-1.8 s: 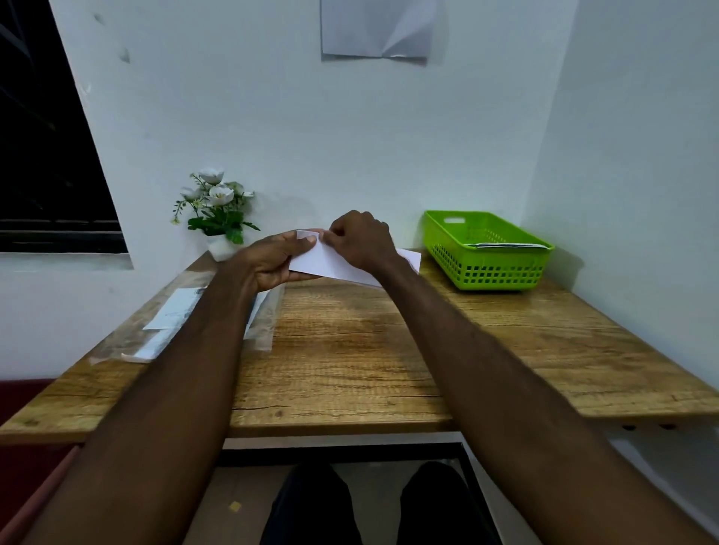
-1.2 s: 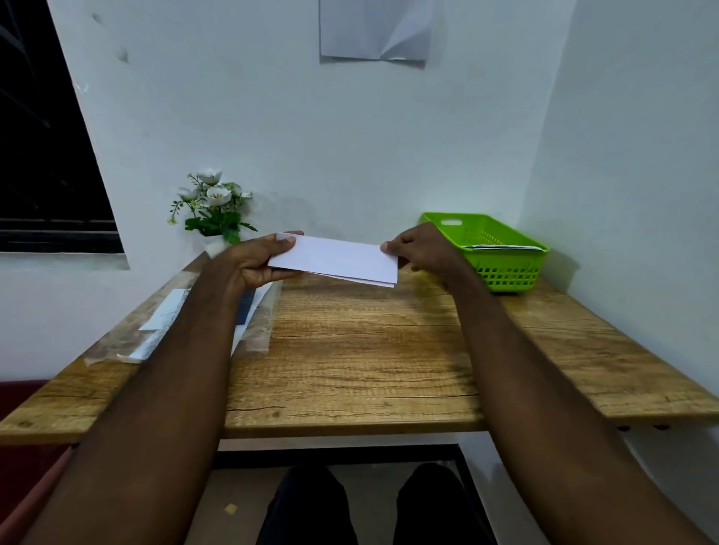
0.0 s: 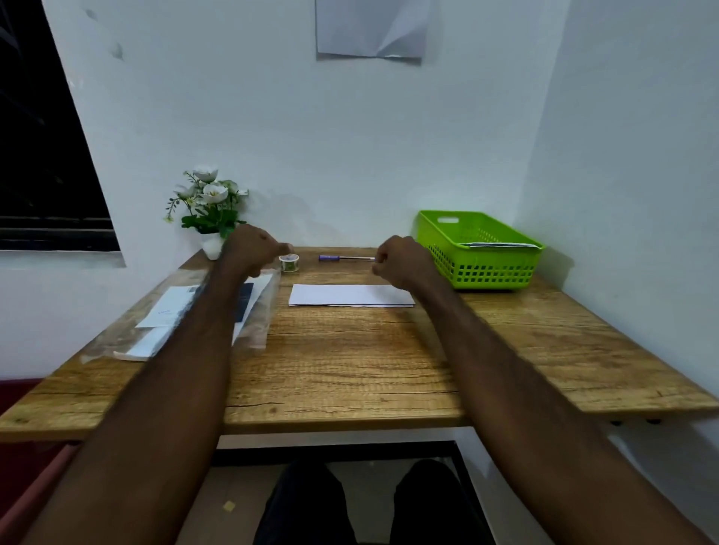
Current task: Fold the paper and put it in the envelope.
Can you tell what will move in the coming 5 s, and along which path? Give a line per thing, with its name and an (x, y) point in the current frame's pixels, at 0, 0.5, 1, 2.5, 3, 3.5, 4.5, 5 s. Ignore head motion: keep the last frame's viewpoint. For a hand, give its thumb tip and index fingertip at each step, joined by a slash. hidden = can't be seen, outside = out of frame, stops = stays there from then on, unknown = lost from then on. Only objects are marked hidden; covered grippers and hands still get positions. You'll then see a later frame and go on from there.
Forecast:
white envelope: (147, 343) (147, 343) (147, 343) (219, 209) (310, 228) (288, 200) (270, 294) (278, 305)
left hand: (291, 249)/(275, 257) (226, 240)/(214, 243) (235, 245)/(223, 251) unknown
right hand: (376, 270)/(379, 267) (225, 348)/(232, 330) (214, 354)/(219, 352) (312, 106)/(305, 114) (385, 180)/(377, 178) (370, 196)/(363, 200) (336, 303)/(345, 301) (404, 277)/(405, 280)

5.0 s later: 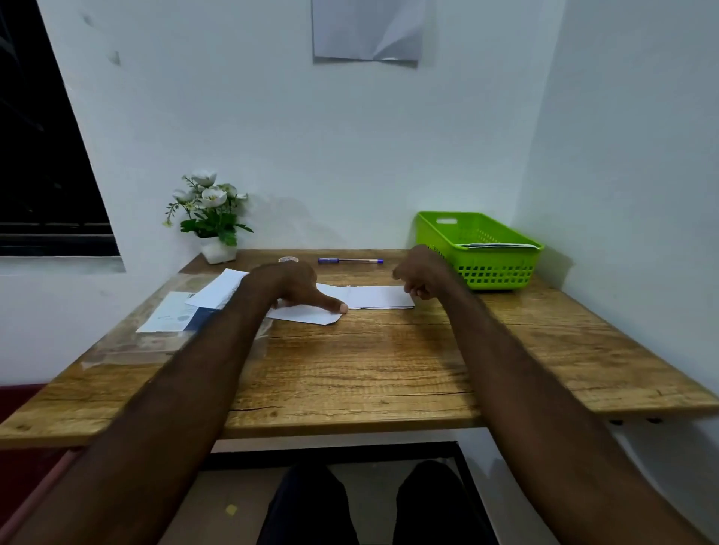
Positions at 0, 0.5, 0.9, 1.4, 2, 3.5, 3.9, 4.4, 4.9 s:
folded white paper: (366, 297) (366, 297) (365, 299) (361, 295) (359, 274) (388, 259) (385, 265) (382, 272) (368, 280)
white envelope: (277, 309) (277, 311) (279, 313) (280, 313) (278, 312) (242, 293) (233, 295) (226, 294) (232, 297)
left hand: (348, 308)/(307, 304) (348, 305)/(304, 300) (347, 305)/(307, 302) (345, 308)/(304, 296) (343, 303)/(305, 296) (340, 300)/(317, 303) (325, 297)/(317, 304) (321, 294)/(316, 301) (327, 290)/(315, 296)
right hand: (403, 279)/(404, 282) (423, 277)/(418, 294) (401, 269)/(409, 281) (390, 277)/(396, 282) (390, 258)/(390, 261) (431, 222)/(429, 227) (429, 229)/(428, 233) (420, 237)/(416, 245) (396, 263)/(390, 268)

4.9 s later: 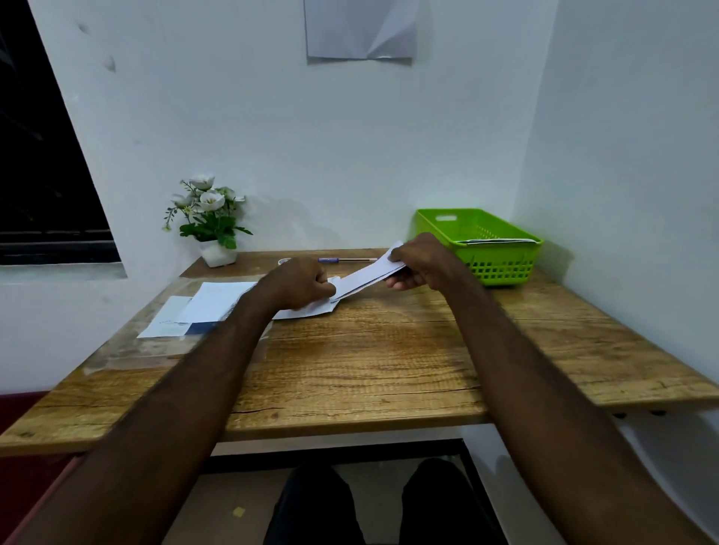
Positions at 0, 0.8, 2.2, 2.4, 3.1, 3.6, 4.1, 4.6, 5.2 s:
white envelope: (233, 299) (236, 300) (250, 297) (252, 297) (251, 298) (247, 298) (235, 298) (234, 297) (229, 298)
left hand: (327, 289)/(315, 296) (329, 288)/(320, 290) (345, 288)/(332, 294) (342, 287)/(333, 296) (340, 285)/(340, 288) (348, 299)/(347, 293) (349, 305)/(348, 293) (346, 308)/(348, 291) (339, 306)/(346, 299)
right hand: (396, 261)/(390, 267) (369, 275)/(374, 276) (359, 298)/(360, 295) (363, 291)/(368, 296) (355, 297)/(348, 292) (351, 297)/(347, 292) (355, 286)/(350, 285) (369, 291)/(353, 295) (357, 295)/(362, 302)

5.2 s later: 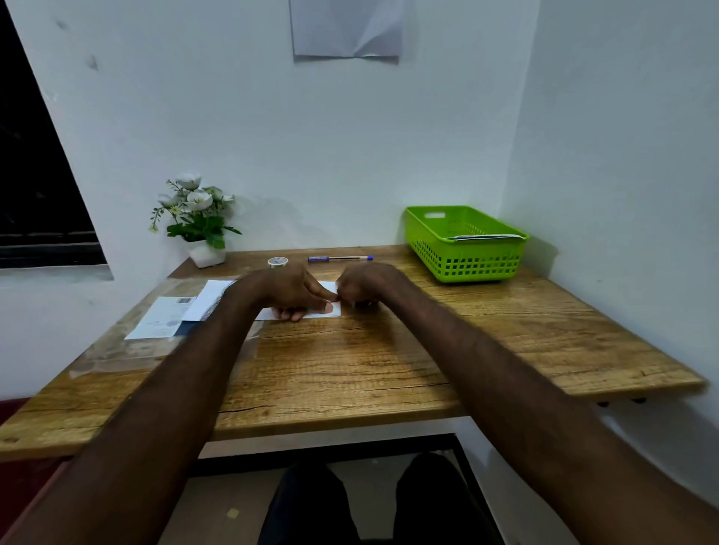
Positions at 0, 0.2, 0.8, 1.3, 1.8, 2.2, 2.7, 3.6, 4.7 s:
white envelope: (218, 298) (217, 297) (275, 301) (246, 300) (249, 287) (238, 277) (296, 277) (343, 324) (343, 325)
left hand: (329, 304)/(336, 297) (329, 305)/(335, 299) (322, 276)/(320, 277) (336, 278)/(324, 285) (334, 250)/(337, 255) (316, 225)/(320, 228) (300, 198)/(295, 204) (311, 286)/(289, 280) (287, 264)/(278, 262)
right hand: (347, 293)/(353, 300) (341, 292)/(348, 297) (336, 297)/(355, 300) (337, 295)/(357, 303) (333, 253)/(345, 274) (324, 288)/(328, 294) (358, 227)/(357, 235) (369, 272)/(367, 275) (355, 279)/(348, 283)

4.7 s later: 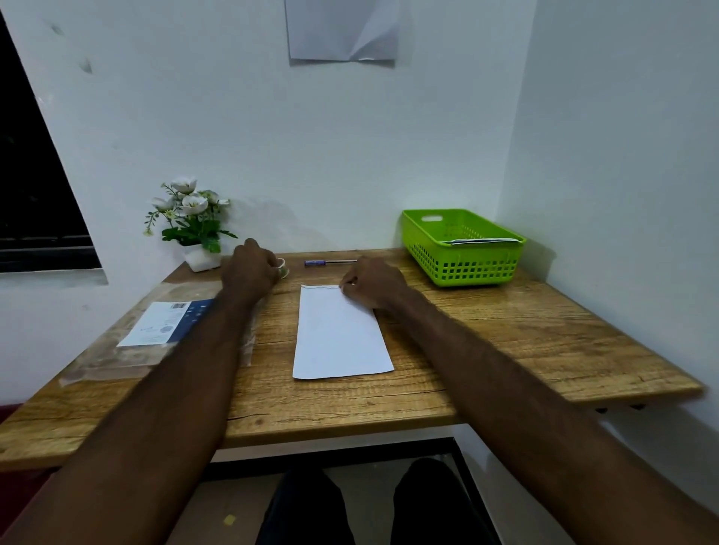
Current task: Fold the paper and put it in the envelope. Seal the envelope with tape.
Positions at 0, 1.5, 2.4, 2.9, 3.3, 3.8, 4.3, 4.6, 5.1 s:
small tape roll: (280, 267) (313, 247) hidden hidden (279, 268) stops
small bluish piece of tape: hidden (319, 256) (341, 251) (358, 279) (360, 280) (360, 274) (356, 265) (360, 265) (359, 257)
left hand: (283, 268)/(275, 266) (316, 240)/(314, 246) (298, 256)/(297, 251) (326, 285)/(319, 288) (331, 286)/(313, 295) (328, 276)/(326, 285) (340, 254)/(335, 261) (345, 253)/(341, 259) (348, 258)/(343, 262)
right hand: (351, 283)/(344, 288) (328, 250)/(329, 249) (349, 247)/(349, 252) (365, 278)/(363, 289) (364, 278)/(363, 287) (366, 274)/(365, 279) (366, 264)/(368, 266) (365, 260)/(368, 264) (369, 252)/(371, 257)

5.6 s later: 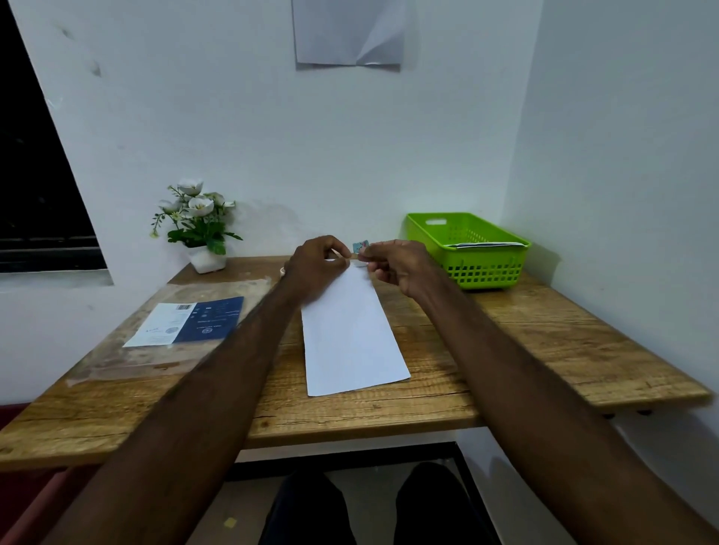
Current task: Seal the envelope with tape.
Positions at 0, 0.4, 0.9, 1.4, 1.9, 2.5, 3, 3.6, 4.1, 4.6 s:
small bluish piece of tape: (359, 248) (355, 247) (355, 250) (359, 248) (353, 260) (353, 261) (352, 263) (352, 262) stops
left hand: (342, 261)/(347, 260) (348, 246)/(347, 260) (347, 247)/(345, 258) (342, 254)/(344, 251) (337, 255)/(344, 253) (346, 253)/(346, 254) (351, 255)/(346, 257) (347, 250)/(346, 255) (344, 248)/(348, 254) (339, 249)/(342, 253)
right hand: (361, 255)/(369, 252) (355, 255)/(360, 253) (359, 243)/(364, 251) (365, 256)/(365, 256) (361, 265)/(360, 265) (358, 265)/(356, 264) (355, 264)/(353, 263) (347, 249)/(359, 267) (343, 252)/(354, 264) (339, 263)/(342, 269)

